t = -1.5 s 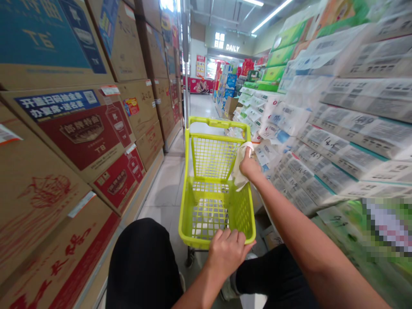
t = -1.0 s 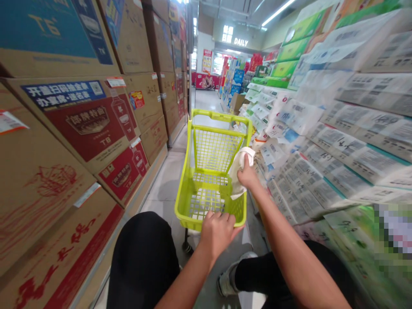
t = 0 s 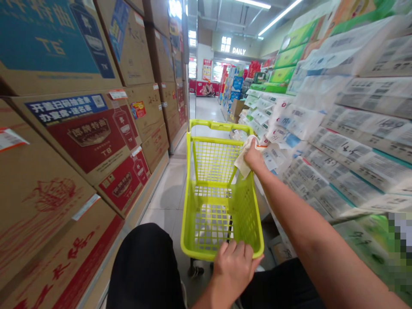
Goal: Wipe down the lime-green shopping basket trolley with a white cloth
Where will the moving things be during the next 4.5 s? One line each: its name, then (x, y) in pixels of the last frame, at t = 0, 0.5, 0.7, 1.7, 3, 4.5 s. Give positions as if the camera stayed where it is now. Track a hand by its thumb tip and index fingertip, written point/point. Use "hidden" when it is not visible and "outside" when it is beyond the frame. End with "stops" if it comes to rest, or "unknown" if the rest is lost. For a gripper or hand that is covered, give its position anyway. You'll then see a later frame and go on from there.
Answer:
lime-green shopping basket trolley: (218, 193) (218, 195) (218, 196) (220, 197) (227, 190) (226, 186)
white cloth: (245, 156) (248, 149) (248, 158) (242, 188) (246, 222) (262, 190)
left hand: (260, 256)/(247, 255) (259, 266)/(245, 268) (258, 263)/(245, 264) (252, 258)/(243, 262) (238, 252)/(224, 242) (198, 194)/(202, 176)
right hand: (246, 152)/(256, 140) (247, 145)/(255, 132) (247, 156)/(258, 142) (249, 182)/(247, 173) (244, 224)/(262, 203) (268, 189)/(264, 179)

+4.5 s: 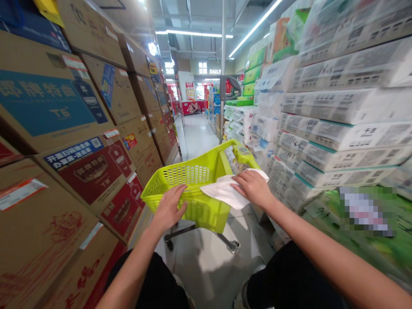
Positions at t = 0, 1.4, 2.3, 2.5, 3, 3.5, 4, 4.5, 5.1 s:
lime-green shopping basket trolley: (200, 191) (204, 192) (204, 192) (204, 192) (204, 192) (204, 192) (205, 182) (200, 189) (197, 202)
white cloth: (230, 189) (225, 201) (210, 136) (206, 145) (230, 189) (230, 203) (234, 185) (231, 179) (234, 188)
left hand: (183, 203)/(185, 187) (208, 195)/(208, 194) (191, 102)/(184, 108) (186, 110)/(177, 116) (233, 206)/(229, 201) (197, 190)/(199, 178) (204, 195)/(204, 198) (186, 200)/(180, 208) (192, 205)/(186, 210)
right hand: (233, 187)/(232, 180) (241, 219)/(231, 196) (241, 94)/(234, 100) (226, 107)/(226, 112) (249, 156)/(245, 157) (214, 186)/(209, 182) (220, 172)/(221, 175) (231, 168)/(228, 167) (214, 179)/(223, 182)

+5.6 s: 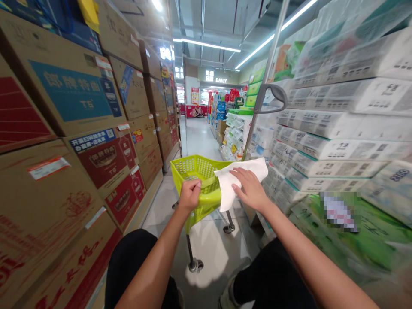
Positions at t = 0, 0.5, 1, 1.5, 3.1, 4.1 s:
lime-green shopping basket trolley: (205, 185) (210, 188) (215, 185) (215, 182) (215, 182) (219, 178)
left hand: (201, 183)/(196, 194) (200, 186)/(196, 197) (197, 185)/(193, 195) (212, 184)/(204, 188) (207, 180)/(201, 187) (211, 177)/(205, 182)
right hand: (233, 185)/(230, 172) (228, 172)/(233, 178) (227, 174)/(232, 178) (232, 164)/(235, 171) (228, 166)/(234, 175) (236, 177)/(236, 170)

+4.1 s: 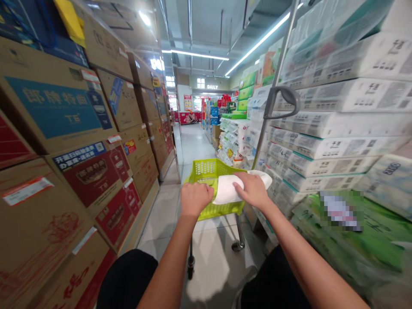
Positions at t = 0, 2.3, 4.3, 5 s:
lime-green shopping basket trolley: (216, 187) (215, 185) (213, 195) (211, 193)
left hand: (208, 186)/(203, 192) (207, 185)/(202, 191) (201, 191)/(194, 198) (203, 188)/(198, 194)
right hand: (234, 184)/(234, 176) (218, 174)/(223, 175) (213, 188)/(219, 186) (211, 176)/(220, 179)

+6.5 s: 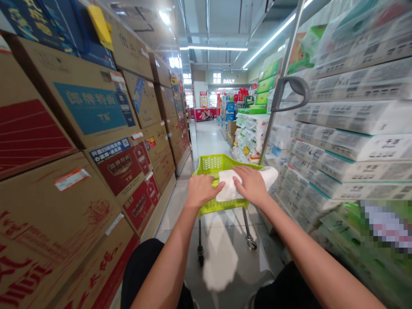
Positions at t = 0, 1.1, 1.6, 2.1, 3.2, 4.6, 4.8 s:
lime-green shopping basket trolley: (220, 182) (224, 181) (227, 182) (226, 182) (216, 187) (222, 199) (222, 196)
white cloth: (243, 184) (251, 182) (256, 180) (264, 182) (242, 193) (268, 162) (272, 152)
left hand: (225, 182)/(212, 186) (223, 179)/(218, 185) (223, 180)/(219, 185) (223, 182)/(218, 188) (188, 183)/(183, 191) (184, 184)/(182, 192) (183, 182)/(181, 190)
right hand: (235, 179)/(233, 170) (239, 176)/(242, 170) (252, 168)/(252, 169) (263, 170)/(265, 178) (239, 188)/(243, 195) (285, 135)/(266, 141) (282, 118)/(273, 129)

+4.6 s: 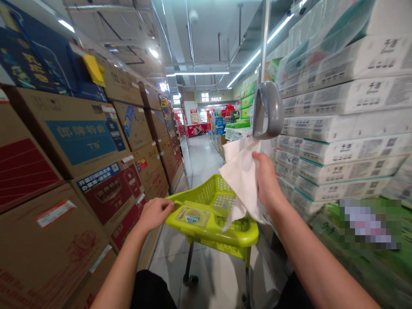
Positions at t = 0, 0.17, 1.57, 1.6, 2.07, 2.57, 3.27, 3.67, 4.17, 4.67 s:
lime-green shopping basket trolley: (212, 215) (212, 212) (213, 209) (213, 208) (208, 223) (219, 215) (224, 210) (221, 219) (220, 219) (214, 216)
white cloth: (243, 176) (245, 167) (233, 209) (231, 211) (230, 212) (220, 236) (230, 232) (252, 233) (220, 241) (259, 224)
left hand: (173, 204)/(172, 213) (173, 202)/(172, 211) (171, 192)/(173, 193) (170, 191)/(172, 190) (190, 213)/(183, 202) (195, 207)/(191, 208) (196, 204)/(192, 210) (180, 210)/(176, 213) (181, 206)/(174, 216) (179, 201)/(173, 208)
right hand: (252, 152)/(240, 157) (247, 139)/(243, 147) (234, 193)/(233, 203) (231, 194)/(230, 205) (252, 197)/(239, 195) (208, 236)/(206, 224) (223, 218)/(223, 223) (236, 214)/(245, 226) (207, 234)/(206, 224) (247, 216)/(248, 221)

